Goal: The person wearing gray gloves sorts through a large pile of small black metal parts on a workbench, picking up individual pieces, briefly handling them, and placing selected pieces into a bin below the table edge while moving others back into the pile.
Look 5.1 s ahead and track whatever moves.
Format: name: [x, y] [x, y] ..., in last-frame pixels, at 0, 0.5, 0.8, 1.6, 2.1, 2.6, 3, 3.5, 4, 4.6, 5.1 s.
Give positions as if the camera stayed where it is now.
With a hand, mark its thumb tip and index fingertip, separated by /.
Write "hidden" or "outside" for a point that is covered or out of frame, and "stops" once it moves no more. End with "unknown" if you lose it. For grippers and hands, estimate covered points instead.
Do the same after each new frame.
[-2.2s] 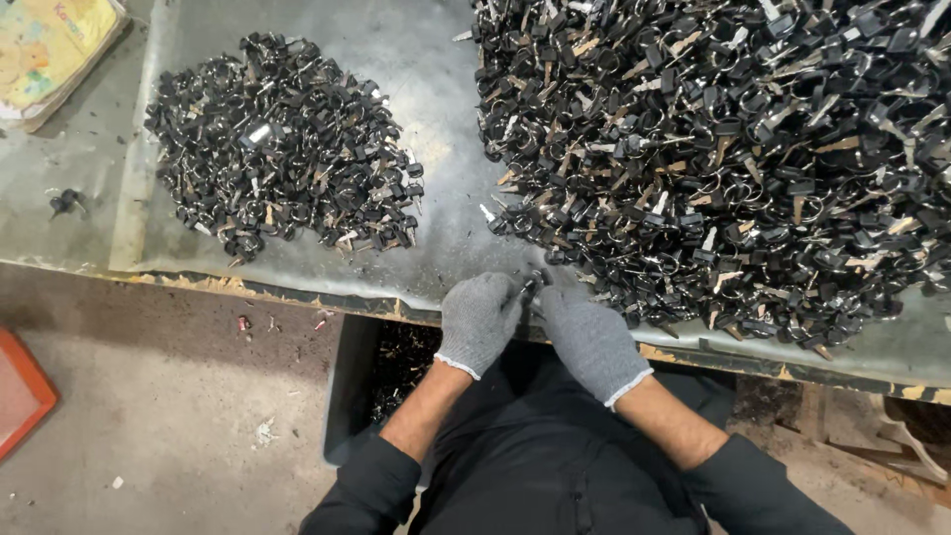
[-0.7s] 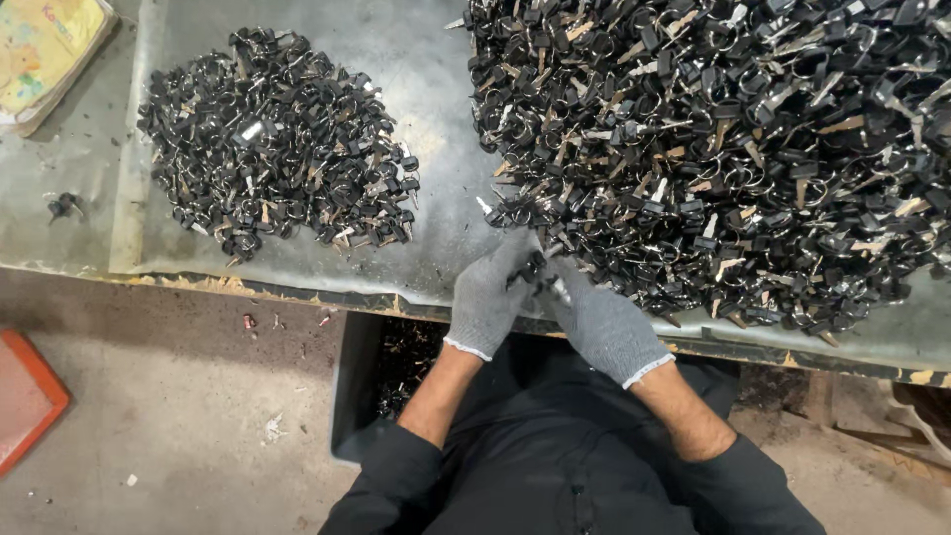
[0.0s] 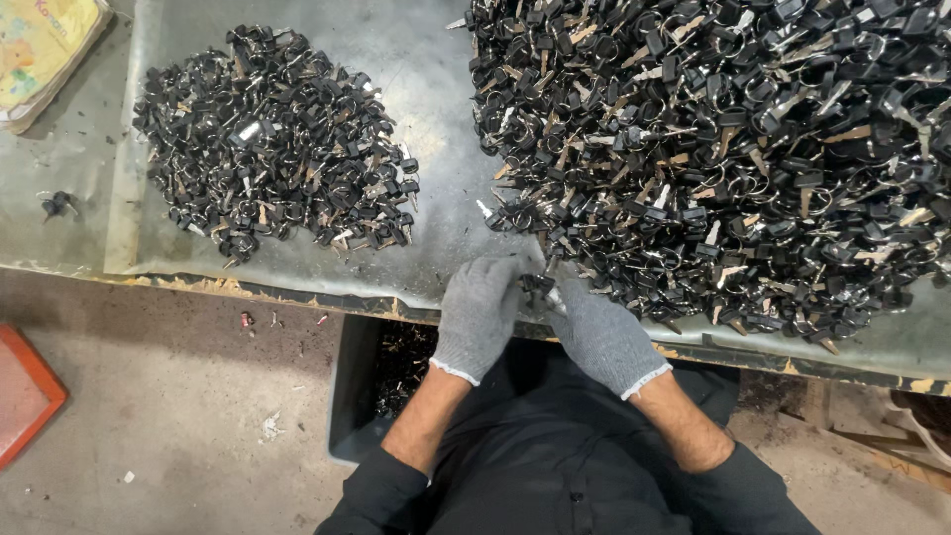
small metal trimming knife: [554, 299] [555, 297] [552, 281] [550, 291] [546, 292] [550, 285] [537, 275] [534, 274] [543, 274] [541, 282] [538, 289]
black-headed keys on a ring: [536, 284] [539, 273] [537, 270] [539, 269] [541, 270] [540, 272] [526, 259] [526, 258] [529, 259] [526, 264] [530, 271]
left hand: [520, 288]/[519, 265] [526, 288]/[515, 265] [523, 284]/[524, 271] [519, 293]/[526, 273] [524, 287]/[524, 280] [523, 286]/[526, 268] [519, 282]/[522, 276] [519, 281]/[520, 278] [520, 283]/[521, 278] [515, 292]/[513, 267] [520, 301]/[516, 292]
right hand: [552, 319]/[569, 265] [550, 316]/[564, 271] [548, 301]/[557, 274] [546, 306]/[551, 269] [559, 301]/[568, 288] [545, 304]/[556, 282] [545, 288]/[560, 269] [545, 292]/[547, 254] [543, 288]/[552, 256] [552, 301]/[555, 267] [542, 301]/[551, 267]

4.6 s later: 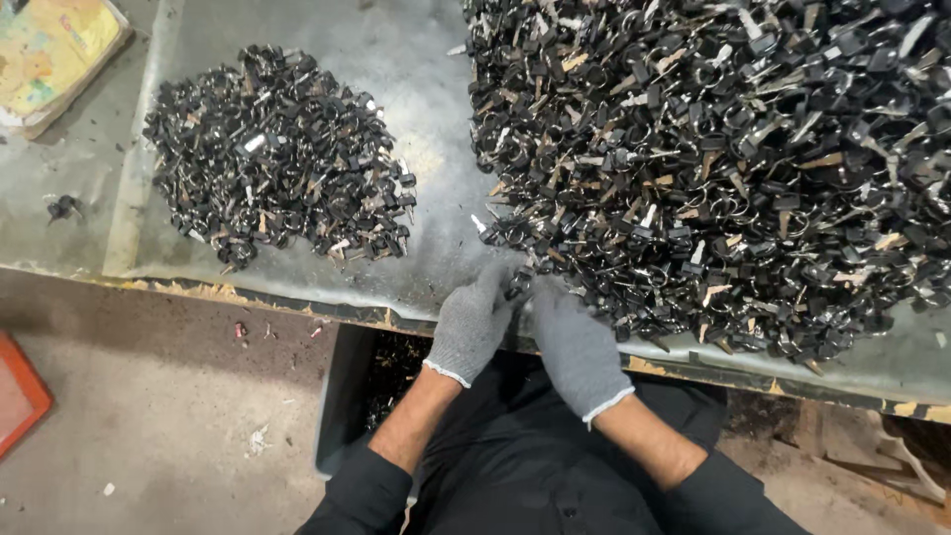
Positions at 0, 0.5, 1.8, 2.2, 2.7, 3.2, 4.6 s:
small metal trimming knife: [533, 298] [530, 305] [529, 310] [532, 329] [539, 311] [530, 303] [532, 315]
black-headed keys on a ring: [519, 281] [523, 288] [456, 266] hidden hidden hidden hidden
black-headed keys on a ring: hidden hidden hidden [536, 276] [532, 284] [535, 284] [530, 297]
left hand: [507, 308]/[506, 283] [512, 317]/[508, 308] [463, 282]/[452, 274] [545, 292]/[532, 288] [514, 308]/[510, 287] [512, 308]/[513, 296] [512, 314]/[506, 308]
right hand: [544, 318]/[548, 284] [533, 317]/[543, 284] [533, 324]/[549, 293] [540, 342]/[543, 323] [533, 331]/[541, 292] [537, 311]/[553, 303] [542, 328]/[551, 317]

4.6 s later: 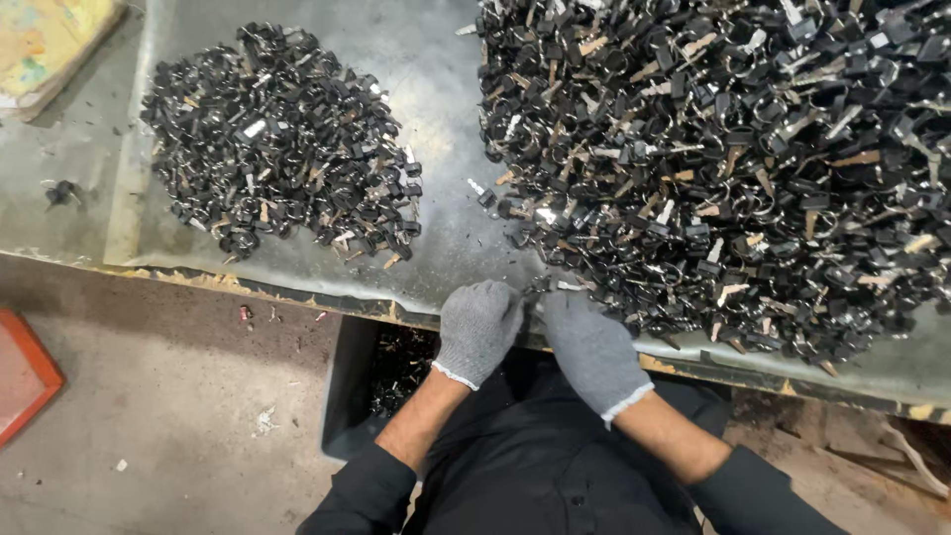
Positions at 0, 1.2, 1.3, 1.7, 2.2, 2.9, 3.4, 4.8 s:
small metal trimming knife: [539, 306] [546, 315] [546, 316] [545, 314] [548, 313] [548, 312] [542, 293] [572, 296]
black-headed keys on a ring: [538, 288] hidden hidden [528, 262] [526, 282] [530, 278] [533, 276] [541, 290]
left hand: [519, 306]/[513, 300] [532, 294]/[531, 268] [527, 296]/[525, 263] [526, 271]/[520, 248] [531, 300]/[522, 269] [517, 278]/[511, 261] [525, 306]/[524, 275] [533, 317]/[521, 313]
right hand: [549, 320]/[558, 309] [545, 336]/[554, 295] [547, 335]/[557, 311] [546, 335]/[559, 312] [546, 332]/[557, 307] [546, 335]/[559, 319] [536, 307]/[546, 265] [556, 316]/[569, 289]

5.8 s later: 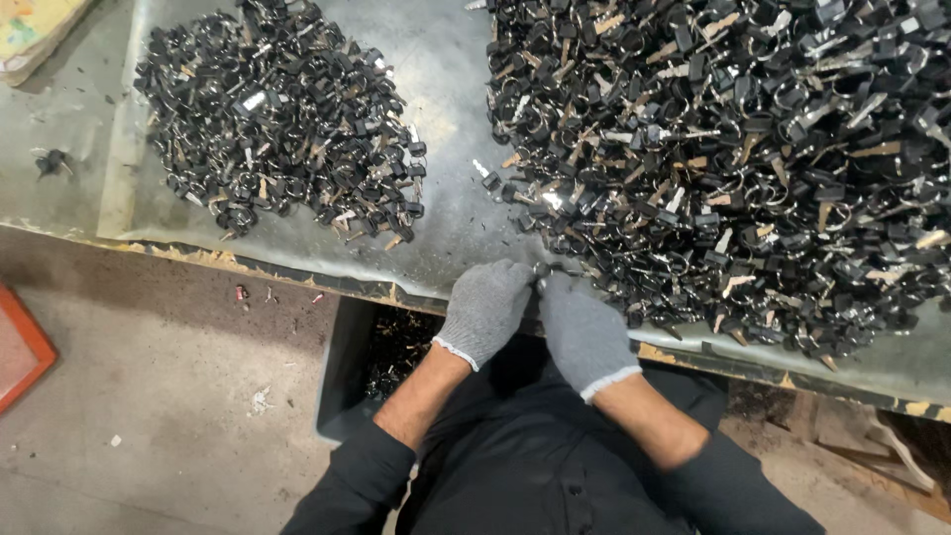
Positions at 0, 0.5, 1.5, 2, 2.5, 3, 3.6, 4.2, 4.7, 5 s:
small metal trimming knife: [542, 285] [543, 284] [546, 282] [541, 281] [533, 292] [536, 285] [532, 299] [556, 327] [579, 353] [570, 313]
left hand: [525, 286]/[523, 281] [523, 284]/[522, 278] [524, 291]/[522, 288] [520, 290]/[526, 276] [515, 293]/[525, 268] [517, 294]/[521, 271] [519, 304]/[512, 299] [524, 298]/[515, 299] [503, 242]/[491, 240] [486, 246]/[474, 246]
right hand: [548, 296]/[565, 290] [560, 294]/[566, 288] [546, 298]/[557, 279] [547, 298]/[563, 288] [552, 304]/[556, 292] [527, 310]/[537, 296] [540, 307]/[553, 297] [557, 304]/[563, 292] [576, 369]/[582, 339] [580, 328]/[582, 309]

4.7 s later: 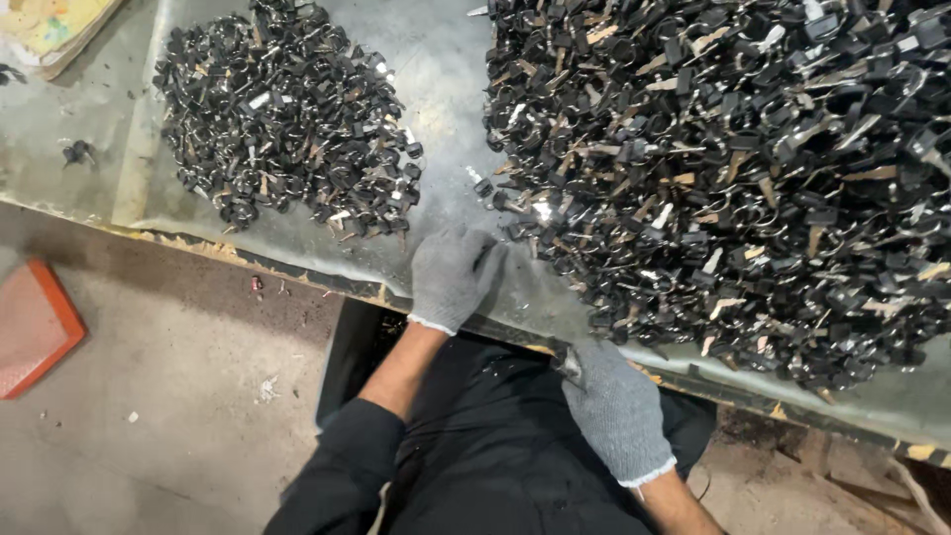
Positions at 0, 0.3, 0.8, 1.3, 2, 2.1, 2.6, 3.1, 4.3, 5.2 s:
small metal trimming knife: [571, 366] [564, 325] [574, 338] [609, 347] [564, 307] [555, 298] [545, 302] hidden [552, 301] [542, 292]
black-headed keys with a bright blade: [483, 186] [483, 186] [483, 186] [475, 226] [549, 287] [545, 286] [543, 290] [545, 283] [546, 289] [531, 287]
left hand: [500, 249]/[488, 246] [482, 252]/[470, 251] [460, 235]/[461, 204] [492, 239]/[479, 219] [534, 296]/[529, 274] [532, 298]/[531, 286] [528, 304]/[527, 297] [521, 301]/[532, 270] [529, 312]/[517, 313] [518, 309]/[512, 312]
right hand: [567, 382]/[575, 351] [574, 341]/[576, 321] [586, 343]/[580, 316] [604, 350]/[604, 329] [557, 323]/[573, 311] [546, 320]/[565, 305] [561, 312]/[568, 304] [555, 325]/[558, 310] [544, 329]/[560, 283] [543, 317]/[561, 305]

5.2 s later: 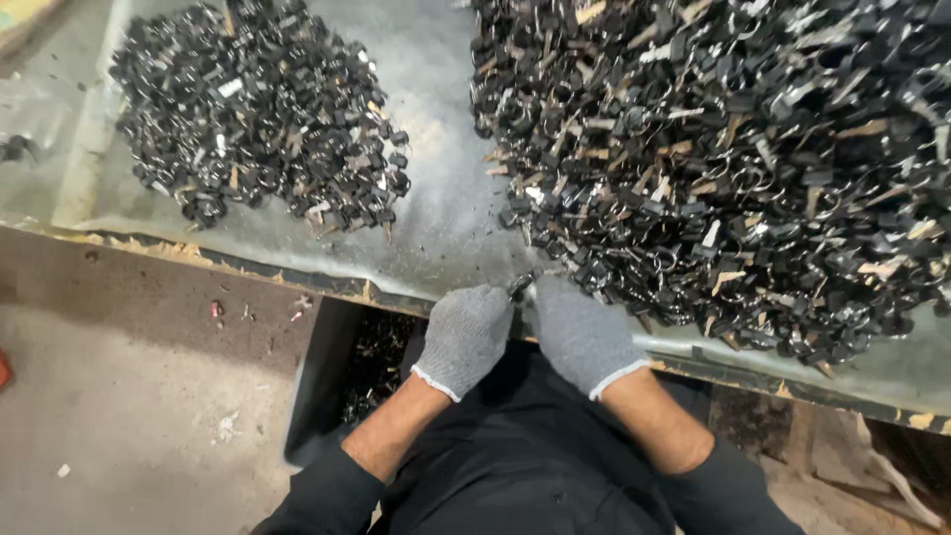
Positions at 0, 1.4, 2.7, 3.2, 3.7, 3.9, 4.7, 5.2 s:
small metal trimming knife: [530, 291] [528, 341] [539, 294] [551, 289] [539, 298] [538, 299] [534, 306] [551, 294]
black-headed keys on a ring: hidden [550, 306] [534, 278] [537, 276] [535, 281] [530, 273] [535, 293] [541, 283]
left hand: [508, 310]/[501, 313] [539, 296]/[543, 279] [514, 296]/[512, 289] [514, 297]/[514, 288] [516, 303]/[517, 292] [512, 300]/[521, 260] [513, 311]/[510, 308] [519, 309]/[510, 309]
right hand: [534, 316]/[551, 305] [533, 360]/[546, 338] [555, 304]/[562, 298] [544, 296]/[560, 285] [547, 314]/[562, 292] [552, 314]/[558, 281] [551, 318]/[556, 307] [544, 323]/[553, 309]

